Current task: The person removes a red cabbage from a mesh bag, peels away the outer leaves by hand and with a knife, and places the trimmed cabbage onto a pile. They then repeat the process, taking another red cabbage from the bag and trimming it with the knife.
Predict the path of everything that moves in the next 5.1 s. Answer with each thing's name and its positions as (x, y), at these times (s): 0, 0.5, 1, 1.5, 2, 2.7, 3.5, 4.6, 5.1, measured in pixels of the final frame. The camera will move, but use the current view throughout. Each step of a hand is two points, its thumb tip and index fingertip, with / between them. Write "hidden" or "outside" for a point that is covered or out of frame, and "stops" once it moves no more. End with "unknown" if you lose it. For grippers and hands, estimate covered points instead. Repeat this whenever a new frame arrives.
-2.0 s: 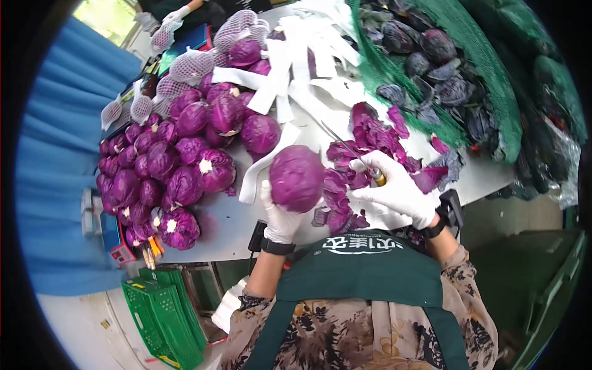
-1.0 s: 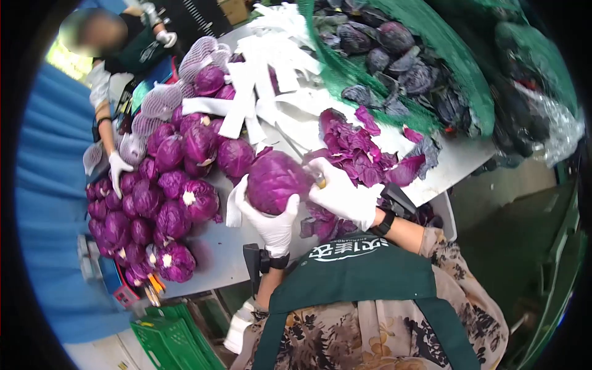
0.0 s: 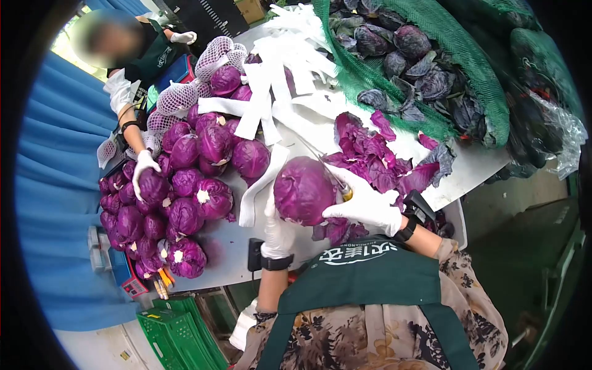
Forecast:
red cabbage: (303, 191) (301, 212) (314, 196) (315, 199) (323, 202) (324, 202) (311, 205) (302, 186) (331, 191)
curved knife with yellow handle: (324, 166) (349, 158) (327, 200) (325, 208) (319, 200) (339, 179) (382, 142) (339, 171) (351, 163)
left hand: (268, 197)/(281, 175) (268, 207)/(294, 183) (285, 193)/(309, 182) (294, 192)/(312, 198) (300, 195)/(321, 189) (307, 197)/(310, 188) (280, 207)/(302, 190) (283, 196)/(279, 172) (292, 197)/(318, 179)
right hand: (322, 216)/(324, 165) (336, 196)/(328, 171) (345, 210)/(339, 178) (337, 217)/(329, 185) (332, 205)/(328, 184) (337, 207)/(339, 162) (368, 159)/(377, 130) (329, 190)/(328, 166) (354, 187)/(341, 183)

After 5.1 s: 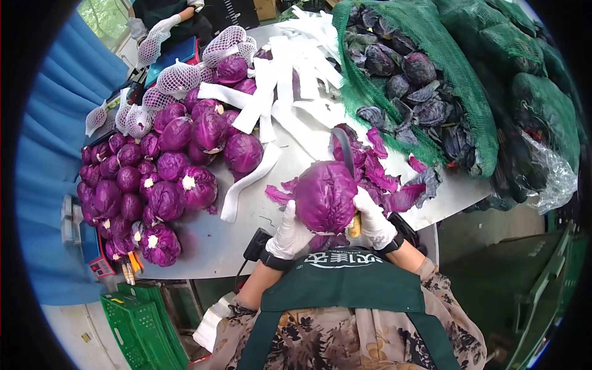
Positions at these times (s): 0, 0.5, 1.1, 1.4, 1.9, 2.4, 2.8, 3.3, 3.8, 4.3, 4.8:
red cabbage: (326, 196) (316, 193) (308, 189) (307, 185) (309, 195) (323, 189) (333, 186) (307, 195) (317, 191) (316, 199) (315, 200)
curved knife with yellow handle: (350, 171) (372, 172) (350, 172) (344, 195) (359, 165) (356, 174) (367, 169) (351, 171) (350, 170) (347, 187) (325, 206)
left hand: (288, 196)/(312, 183) (300, 211)/(297, 178) (315, 214)/(279, 170) (311, 209)/(280, 170) (276, 201)/(296, 181) (307, 203)/(299, 175) (330, 218)/(298, 165) (275, 201)/(296, 181) (299, 202)/(296, 178) (327, 224)/(289, 177) (318, 220)/(298, 181)
right hand: (350, 194)/(337, 189) (348, 199)/(347, 171) (330, 203)/(334, 189) (324, 215)/(328, 211) (343, 194)/(341, 188) (345, 186)/(339, 179) (360, 182)/(350, 173) (336, 209)/(333, 173) (337, 197)/(340, 165) (347, 195)/(344, 200) (338, 215)/(333, 189)

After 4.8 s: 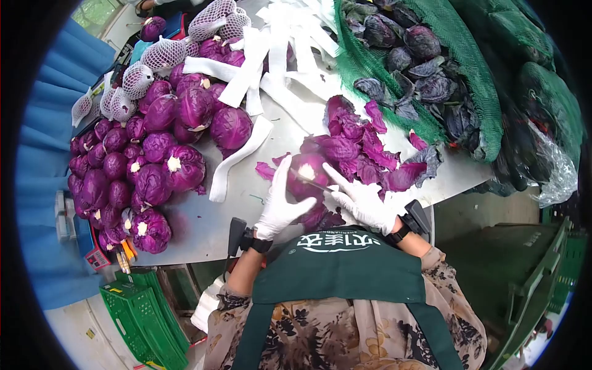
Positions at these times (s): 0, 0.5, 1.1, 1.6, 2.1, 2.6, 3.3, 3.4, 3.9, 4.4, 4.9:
red cabbage: (308, 179) (307, 175) (312, 180) (322, 187) (307, 202) (309, 209) (297, 205) (292, 193) (285, 178) stops
curved knife with yellow handle: (319, 185) (322, 176) (315, 180) (335, 144) (369, 132) (310, 187) (362, 150) (337, 151) (299, 171) (304, 160) (304, 165)
broad purple cabbage leaf: hidden hidden hidden (320, 149) (353, 145) (339, 149) hidden hidden hidden hidden hidden
left hand: (312, 200)/(290, 158) (322, 197)/(290, 157) (325, 199)/(296, 161) (330, 209)/(305, 165) (313, 218)/(293, 183) (317, 226)/(295, 188) (292, 209)/(280, 183) (290, 197)/(271, 171) (301, 189)/(261, 160) stops
right hand: (333, 196)/(328, 166) (332, 187)/(326, 160) (328, 193)/(326, 160) (340, 158)/(333, 147) (366, 141)/(355, 138) (323, 203)/(323, 187) (349, 161)/(358, 140) (331, 179)/(346, 139) (309, 198)/(310, 161) (319, 186)/(317, 163) (311, 192)/(311, 166)

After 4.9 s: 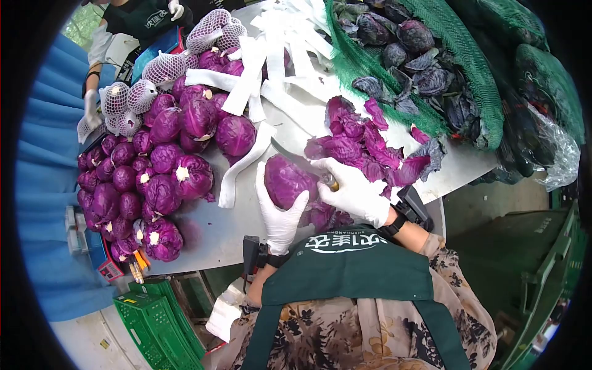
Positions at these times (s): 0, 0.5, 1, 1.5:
curved knife with yellow handle: (307, 166) (325, 154) (303, 163) (343, 142)
left hand: (308, 193)/(264, 164) (310, 197)/(267, 161) (312, 203)/(270, 164) (250, 187)/(278, 169)
right hand: (316, 191)/(314, 166) (324, 177)/(326, 153) (322, 184)/(320, 164) (335, 162)/(339, 138)

